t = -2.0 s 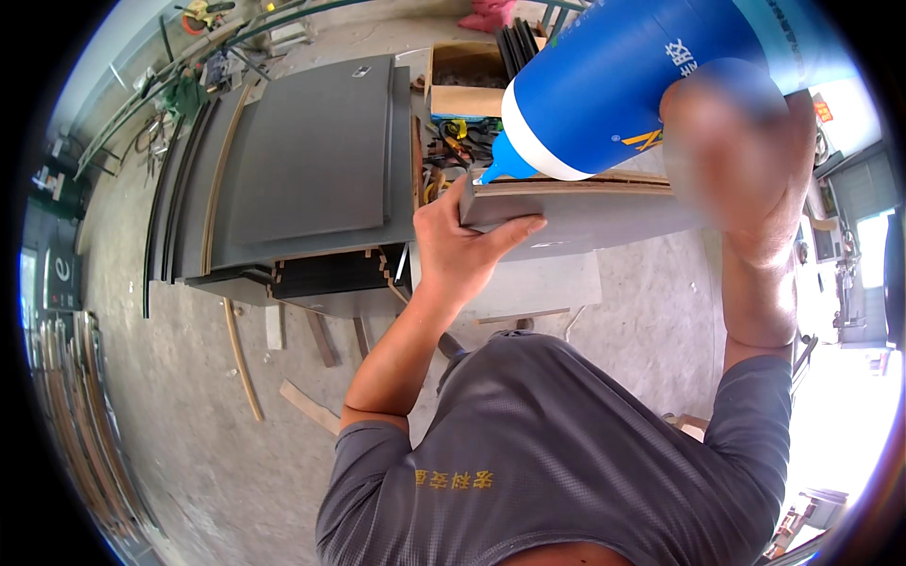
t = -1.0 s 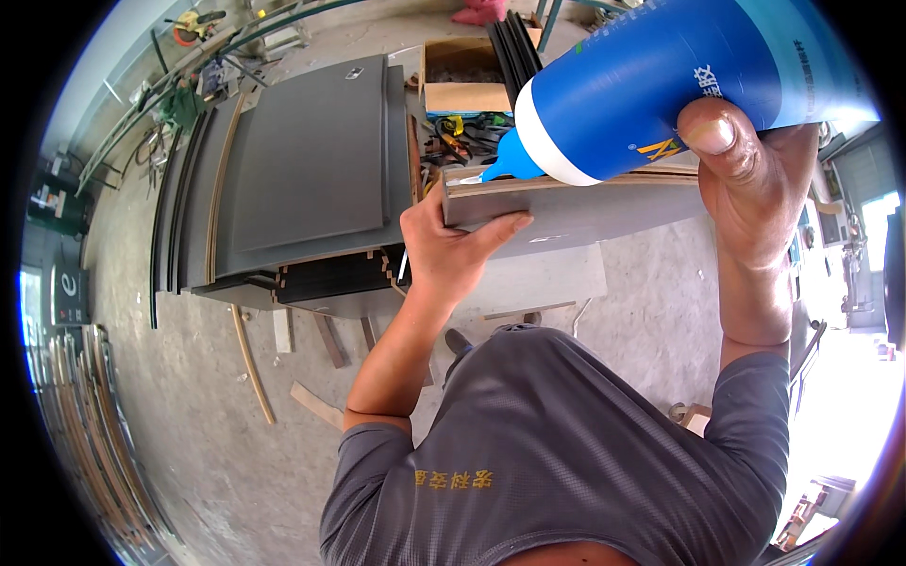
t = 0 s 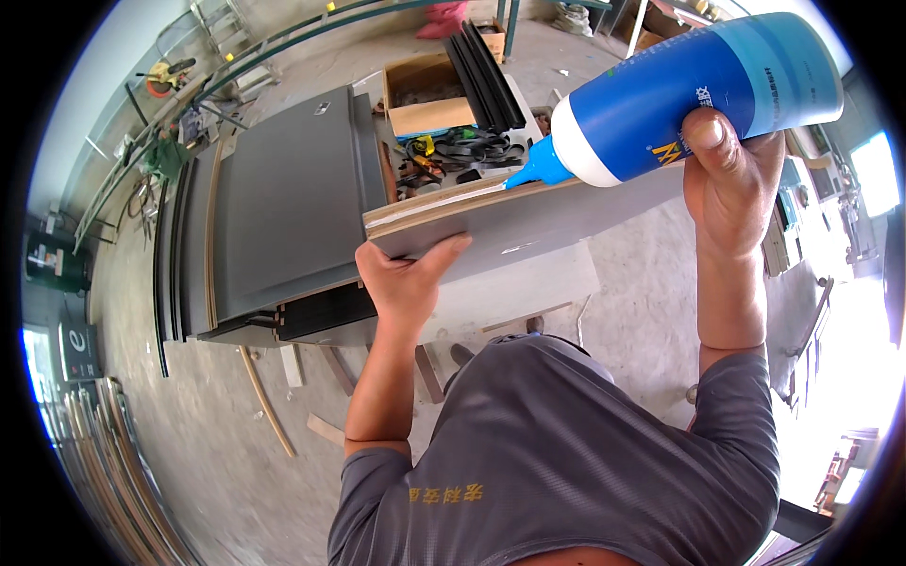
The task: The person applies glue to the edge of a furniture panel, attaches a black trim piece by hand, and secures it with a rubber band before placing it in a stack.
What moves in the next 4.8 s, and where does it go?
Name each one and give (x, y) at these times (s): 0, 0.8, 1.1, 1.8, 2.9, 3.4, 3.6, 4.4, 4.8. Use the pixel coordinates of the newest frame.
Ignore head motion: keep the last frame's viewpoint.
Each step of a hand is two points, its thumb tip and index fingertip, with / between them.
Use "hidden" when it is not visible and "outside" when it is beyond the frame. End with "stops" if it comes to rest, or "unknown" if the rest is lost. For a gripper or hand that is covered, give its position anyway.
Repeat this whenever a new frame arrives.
blue glue bottle: (677, 105) (753, 134) (771, 134) (796, 141) (815, 139) (819, 139) (820, 138) (815, 137) (696, 161)
gray furniture panel: (517, 226) (533, 226) (535, 218) (540, 217) (538, 209) (537, 208) (533, 207) (531, 206) (495, 209)
left hand: (459, 238)/(436, 218) (450, 242)/(428, 228) (441, 243)/(415, 228) (405, 247)/(376, 228) (385, 243)/(354, 224) (383, 243)/(349, 224) (377, 242)/(345, 224) (374, 243)/(338, 223) (322, 260)/(291, 243)
right hand: (692, 137)/(681, 50) (752, 145)/(739, 83) (767, 141)/(756, 92) (790, 136)/(780, 104) (799, 127)/(791, 107) (803, 128)/(796, 111) (805, 126)/(798, 112) (806, 128)/(796, 116) (699, 154)/(679, 155)

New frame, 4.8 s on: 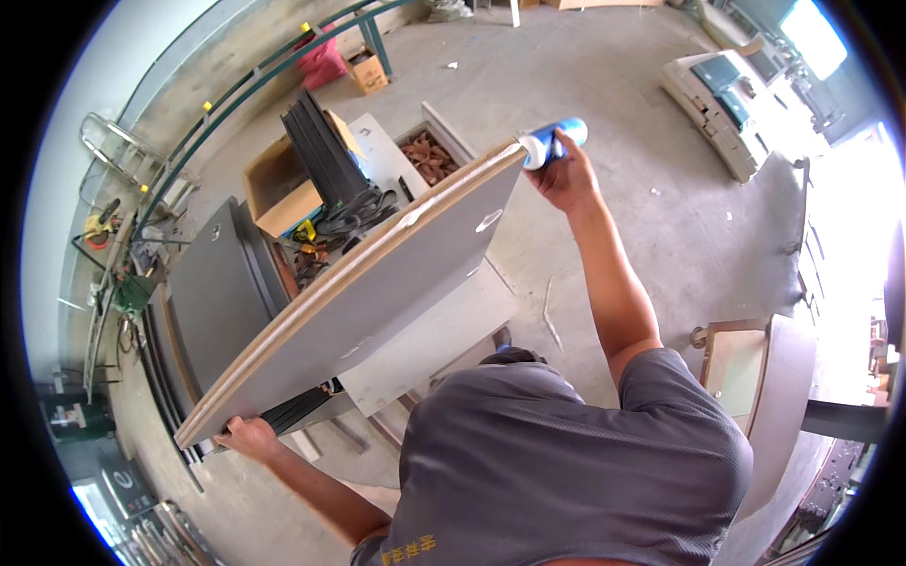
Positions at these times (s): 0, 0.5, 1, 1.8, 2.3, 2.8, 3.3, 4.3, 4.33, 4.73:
blue glue bottle: (552, 143) (448, 230) (390, 237) (434, 211) stops
gray furniture panel: (354, 297) (402, 367) (400, 370) (398, 308) (437, 288) (433, 312) (432, 317) (400, 302) (400, 294) (422, 244)
black trim strip: hidden hidden hidden hidden hidden (323, 187) (325, 205) (100, 264) (86, 285) hidden
left hand: (223, 417)/(209, 402) (221, 449)/(228, 420) (217, 428)/(227, 406) (301, 243)/(304, 230) (317, 219)/(323, 213) (329, 222)/(334, 220) (297, 242)/(302, 222) (119, 310)/(112, 312) (105, 321)/(98, 325) unknown
right hand: (559, 128)/(539, 138) (445, 209)/(436, 227) (386, 223)/(381, 236) (511, 206)/(519, 161) (532, 199)/(541, 175) (540, 210)/(542, 183) (541, 208)/(547, 180) (522, 214)/(527, 185) (516, 215)/(521, 183) (497, 209)/(492, 157)

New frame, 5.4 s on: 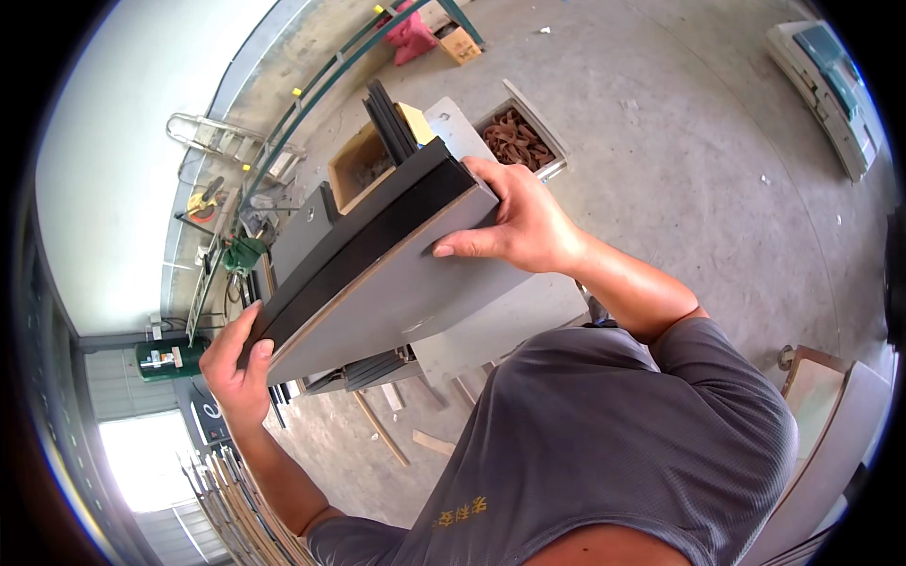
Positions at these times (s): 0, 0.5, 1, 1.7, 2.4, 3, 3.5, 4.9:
gray furniture panel: (396, 290) (400, 278) (387, 319) (324, 372) (330, 357) (326, 347) (343, 346) (293, 376)
black trim strip: (354, 241) (355, 240) (357, 274) (293, 387) (286, 395) (301, 329) (301, 333) (267, 348)
tan rubber band: hidden hidden hidden hidden (484, 257) (339, 319) (402, 336) (364, 373)
left hand: (270, 338)/(250, 305) (291, 335)/(266, 301) (217, 397)/(193, 379) (360, 285)/(367, 277) (475, 276)/(482, 266) (341, 335)/(344, 323) (388, 335)/(396, 326) (336, 359)/(349, 368)
right hand: (437, 252)/(445, 196) (460, 233)/(468, 152) (504, 203)/(559, 116) (301, 380)/(275, 353) (288, 348)/(281, 330) (325, 338)/(267, 309) (334, 340)/(267, 312) (285, 360)/(255, 340)

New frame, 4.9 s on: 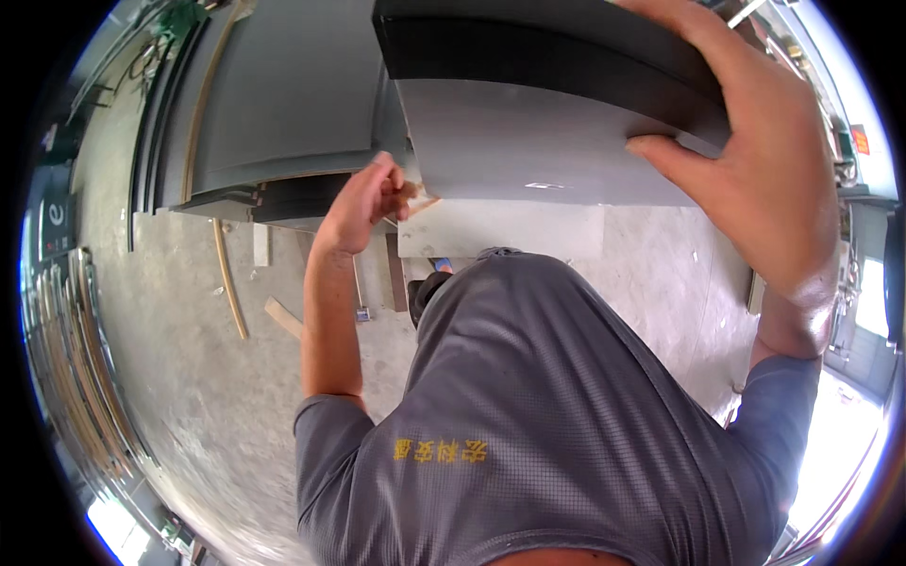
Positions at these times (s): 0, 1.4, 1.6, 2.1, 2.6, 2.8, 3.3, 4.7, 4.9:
gray furniture panel: (538, 141) (561, 148) (561, 142) (555, 130) (560, 129) (596, 128) (562, 127) (749, 193) (725, 171)
black trim strip: (566, 50) (610, 52) (617, 54) (610, 43) (590, 49) (608, 55) (575, 19) (768, 130) (769, 72)
tan rubber band: (413, 201) (538, 53) (548, 55) (547, 46) (502, 57) (366, 86) (301, 109) hidden hidden
tan rubber band: hidden hidden hidden hidden hidden hidden hidden (591, 187) (571, 192)
left hand: (370, 157)/(386, 182) (484, 112)/(428, 58) (473, 109)/(433, 55) (471, 97)/(434, 48) (444, 102)/(411, 57) (338, 101)/(305, 58) (276, 84)/(302, 17) (740, 134)/(794, 108) (718, 115)/(782, 80)
right hand: (679, 134)/(655, 40) (651, 121)/(678, 76) (659, 125)/(683, 73) (647, 109)/(686, 74) (640, 104)/(671, 60) (825, 168)/(864, 139) (655, 183)/(639, 175) (618, 162)/(604, 151) (611, 171)/(598, 164)

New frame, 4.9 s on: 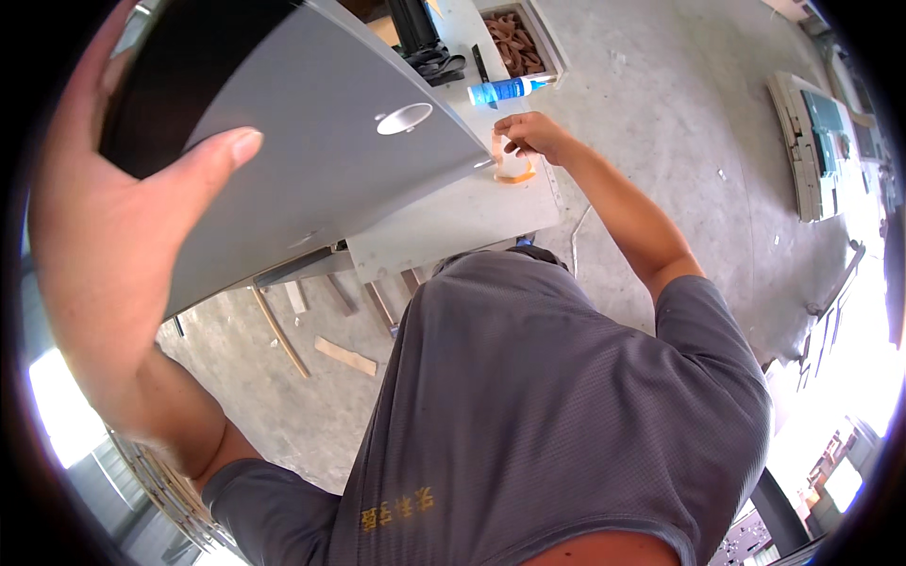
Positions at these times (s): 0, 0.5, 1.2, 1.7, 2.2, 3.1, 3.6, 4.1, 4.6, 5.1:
gray furniture panel: (326, 149) (245, 223) (364, 217) (406, 196) (388, 158) (302, 135) (239, 218) (244, 209) (254, 204) (260, 194)
black trim strip: (191, 64) (95, 180) (121, 313) (160, 237) (130, 155) (245, 74) (197, 130) (196, 124) (214, 111) (225, 102)
tan rubber band: hidden hidden hidden hidden hidden hidden (174, 281) (192, 257) (166, 304) (168, 302)
tan rubber band: (511, 163) (491, 156) (491, 157) (533, 103) (486, 36) (456, 1) (366, 152) (343, 188) (446, 93) (452, 89)
left hand: (204, 171)/(215, 27) (171, 252)/(139, 165) (428, 60)/outside (449, 36)/outside (411, 11)/outside (88, 342)/(78, 322) (144, 274)/(135, 268) (145, 273)/(132, 271) (135, 286)/(128, 271) (138, 288)/(130, 274)
right hand: (506, 132)/(495, 130) (488, 119)/(479, 115) (517, 105)/(507, 110) unknown

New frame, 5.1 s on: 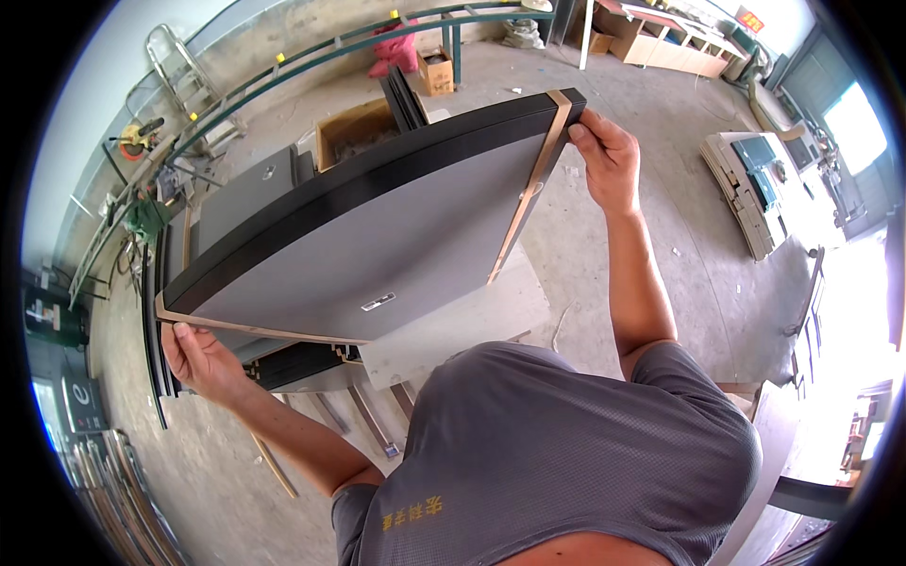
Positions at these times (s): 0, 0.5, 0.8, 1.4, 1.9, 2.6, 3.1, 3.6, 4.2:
gray furniture panel: (379, 248) (369, 253) (360, 263) (242, 478) (315, 500) (316, 440) (331, 430) (346, 421) (336, 394)
black trim strip: (365, 167) (355, 179) (341, 185) (119, 424) (254, 479) (277, 464) (313, 457) (347, 448) (334, 411)
tan rubber band: (252, 330) (242, 330) (254, 334) outside (335, 536) (344, 457) (370, 422) (389, 401) (382, 383)
tan rubber band: (532, 187) (529, 192) (525, 200) (292, 328) (294, 450) (290, 434) (288, 425) (301, 432) (288, 414)
left hand: (177, 328)/(171, 310) (176, 329)/(168, 308) (228, 305)/(215, 286) unknown
right hand: (569, 128)/(564, 109) (576, 127)/(578, 113) (548, 168)/(555, 136) (299, 327)/(294, 300) (475, 323)/(468, 301) (511, 314)/(509, 295) (522, 312)/(520, 291) (542, 302)/(539, 282) (551, 296)/(548, 275)

